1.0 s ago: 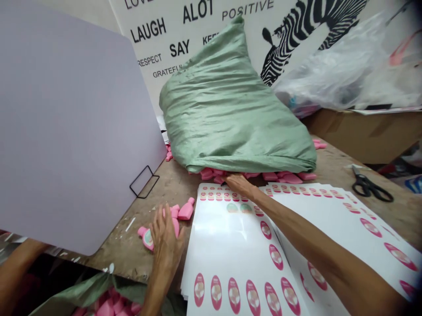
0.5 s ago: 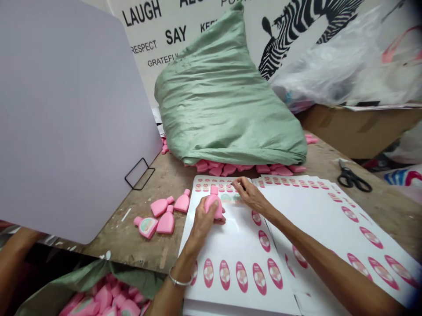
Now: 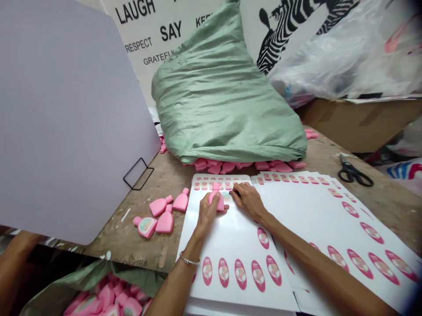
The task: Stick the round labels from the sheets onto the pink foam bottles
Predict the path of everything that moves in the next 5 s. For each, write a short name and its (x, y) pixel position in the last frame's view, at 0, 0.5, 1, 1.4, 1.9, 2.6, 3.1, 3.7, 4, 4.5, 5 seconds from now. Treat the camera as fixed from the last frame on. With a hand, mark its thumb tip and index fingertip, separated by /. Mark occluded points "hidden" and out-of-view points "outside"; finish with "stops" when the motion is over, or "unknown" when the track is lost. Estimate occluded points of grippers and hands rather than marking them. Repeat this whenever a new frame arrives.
pink foam bottle: (216, 199) (214, 198) (216, 198) (216, 198) (221, 207) (184, 200) (171, 213) stops
black pen-shaped knife: (235, 192) (238, 193) (235, 199) (234, 200) (233, 194) (242, 191) (248, 189) (249, 192) (249, 192) (248, 194) (253, 197)
left hand: (221, 192)/(220, 194) (215, 190)/(218, 193) (204, 189)/(219, 192) (206, 189)/(220, 192) (227, 211)/(227, 203) (186, 198)/(183, 188) (232, 192)/(230, 194) (233, 192)/(232, 195) (232, 192)/(232, 195) (232, 192)/(231, 194) (217, 187)/(234, 194)
right hand: (232, 192)/(234, 194) (231, 192)/(236, 194) (225, 198)/(222, 198) (223, 198)/(221, 197) (221, 198)/(225, 186) (226, 170)/(223, 168) (244, 187)/(245, 189) (245, 192)/(247, 196) (245, 192)/(246, 195) (241, 194)/(246, 195) (242, 195)/(239, 194)

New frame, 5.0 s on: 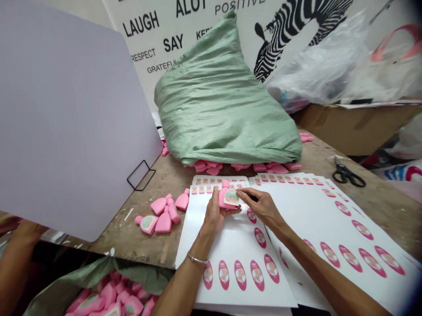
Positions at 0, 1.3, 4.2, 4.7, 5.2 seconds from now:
large green cloth sack: (223, 107) (223, 107) (225, 96) (221, 95) (217, 99)
left hand: (216, 186)/(232, 193) (234, 204)/(233, 199) unknown
right hand: (239, 193)/(236, 193) (231, 195)/(237, 185) (235, 137)/(237, 127) (224, 133)/(229, 125) (243, 164)/(243, 160)

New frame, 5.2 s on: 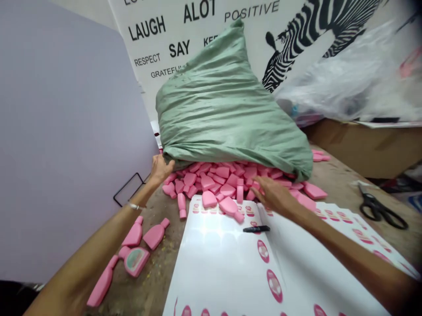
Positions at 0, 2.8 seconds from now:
large green cloth sack: (226, 110) (271, 95)
left hand: (173, 162)/(169, 158) (223, 137)/(223, 133)

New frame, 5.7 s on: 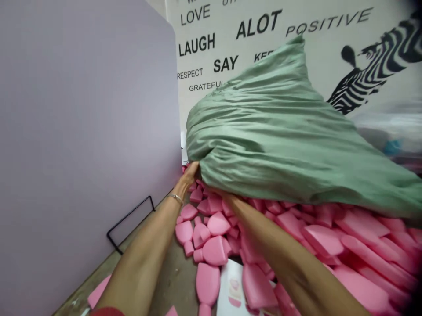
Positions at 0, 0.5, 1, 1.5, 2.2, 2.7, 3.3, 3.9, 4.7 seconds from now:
pink foam bottle: (208, 285) (208, 285) (208, 285) (208, 285) (208, 285) outside hidden hidden hidden
large green cloth sack: (280, 140) (294, 146) (287, 121) (352, 120) stops
white label sheet: (234, 294) (234, 294) (234, 294) (234, 294) (234, 294) (234, 294) (234, 294) outside hidden
left hand: (202, 159)/(205, 159) (205, 192)/(201, 174) unknown

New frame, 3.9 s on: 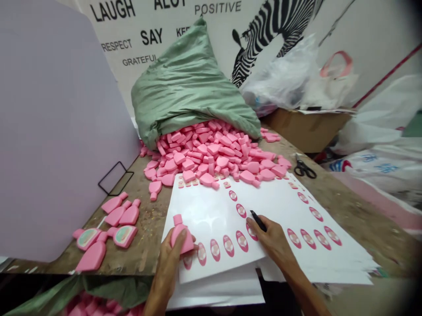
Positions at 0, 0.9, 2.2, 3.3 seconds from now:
pink foam bottle: (181, 236) (190, 233) (214, 231) (215, 232)
black pen-shaped knife: (258, 221) (373, 241) (236, 221) (234, 224)
white label sheet: (212, 224) (287, 232) stops
left hand: (186, 229)/(189, 233) (196, 227)/(196, 230) (219, 224)/(220, 229) (219, 223)/(220, 223)
right hand: (248, 219)/(256, 231) (342, 236)/(360, 240) (236, 221)/(235, 221) (230, 224)/(234, 224)

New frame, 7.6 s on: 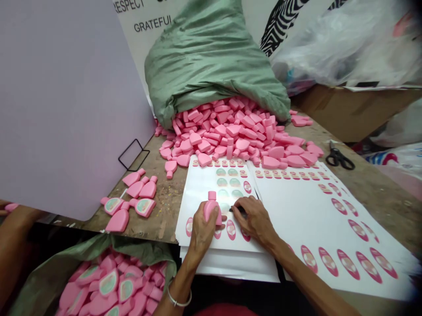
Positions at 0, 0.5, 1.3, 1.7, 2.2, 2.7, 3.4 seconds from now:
pink foam bottle: (212, 210) (213, 210) (212, 212) (210, 211) (213, 215) (215, 217) (217, 219)
black pen-shaped knife: (238, 209) (239, 206) (238, 206) (241, 208) (238, 215) (235, 217) (246, 204)
left hand: (219, 204)/(216, 204) (218, 205)/(217, 204) (217, 204)/(217, 205) (212, 203)/(215, 205) (196, 205)/(213, 206) unknown
right hand: (234, 205)/(237, 209) (234, 204)/(237, 207) (234, 205)/(236, 207) (231, 207)/(237, 208) (226, 213)/(223, 209) (223, 215)/(221, 211) (225, 212)/(235, 190)

